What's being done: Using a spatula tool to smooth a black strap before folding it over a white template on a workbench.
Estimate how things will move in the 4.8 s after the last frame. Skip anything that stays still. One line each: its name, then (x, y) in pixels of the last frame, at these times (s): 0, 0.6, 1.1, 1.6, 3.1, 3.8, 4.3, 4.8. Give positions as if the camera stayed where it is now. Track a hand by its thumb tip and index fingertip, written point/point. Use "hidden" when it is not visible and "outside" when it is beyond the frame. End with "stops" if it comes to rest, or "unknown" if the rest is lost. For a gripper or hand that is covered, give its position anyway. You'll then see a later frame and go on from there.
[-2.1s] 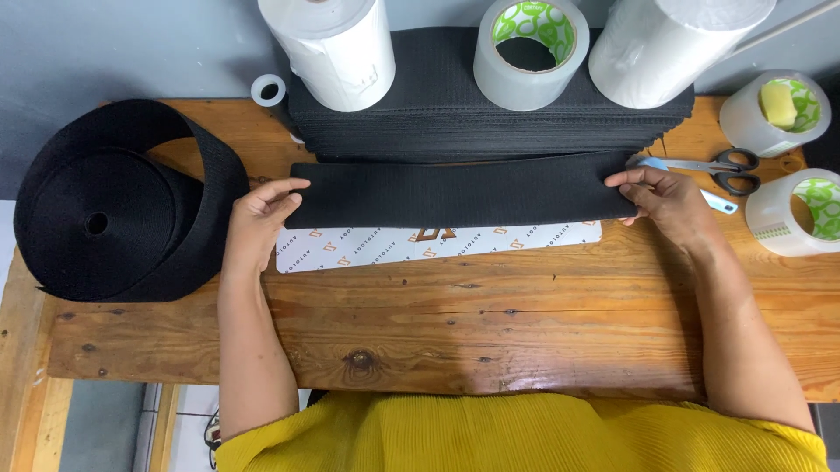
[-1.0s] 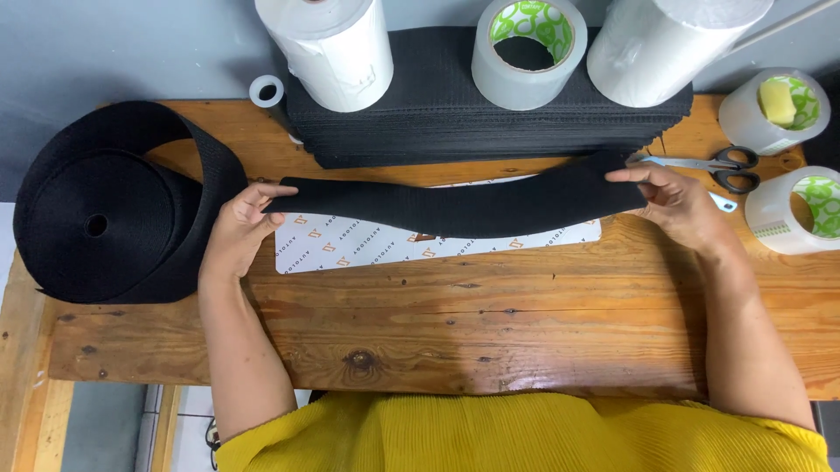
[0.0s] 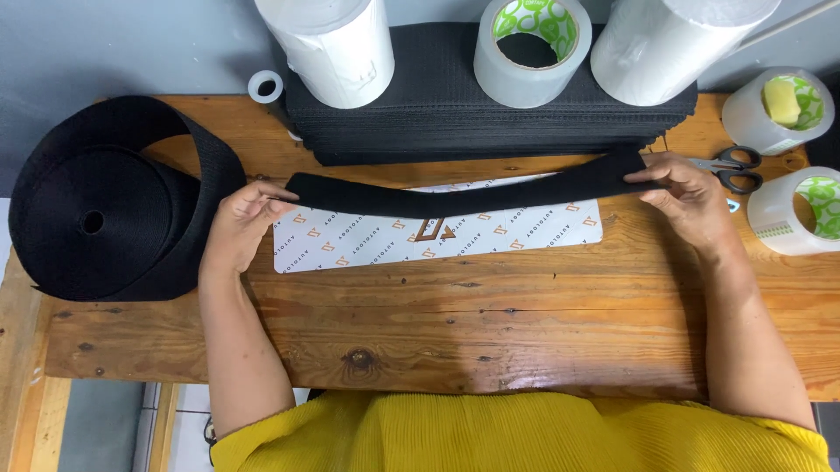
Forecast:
left hand: (287, 200)/(292, 199) (296, 213)/(269, 148) (306, 220)/(296, 215) (311, 223)/(312, 181) (321, 217)/(333, 214) (334, 228)/(324, 176) (332, 228)/(327, 211) (334, 226)/(325, 219)
right hand: (641, 195)/(632, 178) (632, 194)/(649, 175) (615, 207)/(603, 179) (611, 202)/(606, 164) (582, 205)/(575, 189) (581, 212)/(584, 193) (582, 208)/(584, 185) (584, 205)/(587, 193)

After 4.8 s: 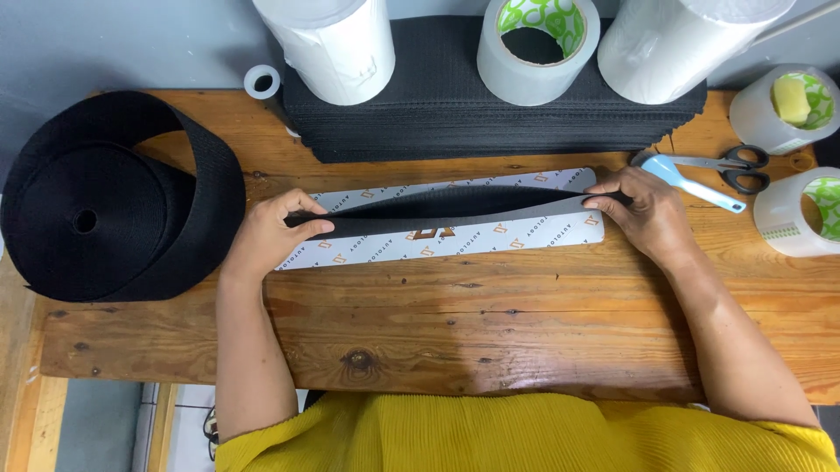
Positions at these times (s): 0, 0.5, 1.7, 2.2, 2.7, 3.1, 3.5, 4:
left hand: (332, 225)/(324, 218) (332, 226)/(323, 219) (333, 235)/(340, 192) (341, 239)/(339, 201) (361, 231)/(363, 193) (370, 227)/(369, 192) (371, 226)/(368, 193) (371, 221)/(367, 202)
right hand: (587, 205)/(591, 193) (593, 199)/(598, 192) (582, 231)/(581, 169) (579, 217)/(585, 185) (561, 217)/(563, 184) (557, 219)/(559, 186) (553, 218)/(555, 188) (556, 214)/(559, 197)

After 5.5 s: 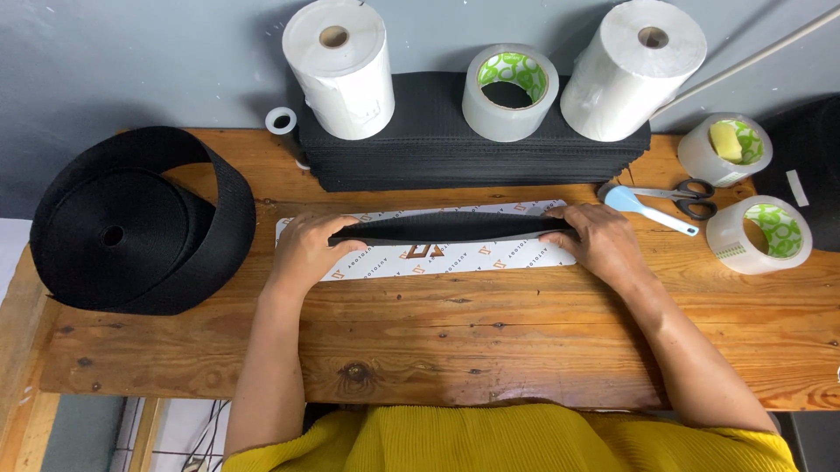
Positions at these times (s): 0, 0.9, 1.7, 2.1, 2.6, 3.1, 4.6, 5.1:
left hand: (361, 244)/(354, 221) (365, 242)/(355, 228) (363, 255)/(358, 218) (354, 253)/(353, 216) (353, 242)/(349, 217) (353, 243)/(349, 213) (335, 274)/(334, 213) (331, 235)/(314, 196)
right hand: (546, 236)/(552, 214) (550, 228)/(557, 222) (549, 238)/(554, 211) (550, 242)/(552, 207) (551, 228)/(557, 216) (551, 227)/(558, 211) (559, 272)/(555, 219) (556, 244)/(560, 200)

